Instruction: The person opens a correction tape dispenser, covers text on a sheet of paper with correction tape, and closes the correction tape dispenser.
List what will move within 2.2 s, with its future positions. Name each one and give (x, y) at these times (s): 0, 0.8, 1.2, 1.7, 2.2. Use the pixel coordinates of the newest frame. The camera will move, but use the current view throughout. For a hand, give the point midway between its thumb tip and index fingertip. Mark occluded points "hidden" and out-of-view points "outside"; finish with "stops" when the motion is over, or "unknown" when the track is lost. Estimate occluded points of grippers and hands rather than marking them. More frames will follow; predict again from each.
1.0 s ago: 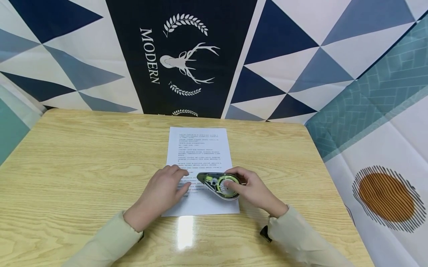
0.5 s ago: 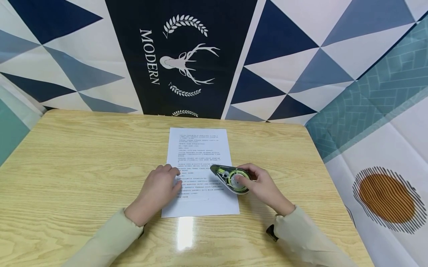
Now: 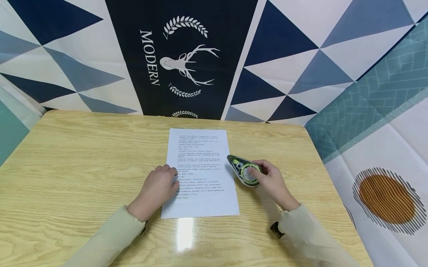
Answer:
green and black correction tape dispenser: (245, 171) (261, 162) stops
right hand: (256, 166) (273, 158) (274, 159) (276, 161) (276, 163)

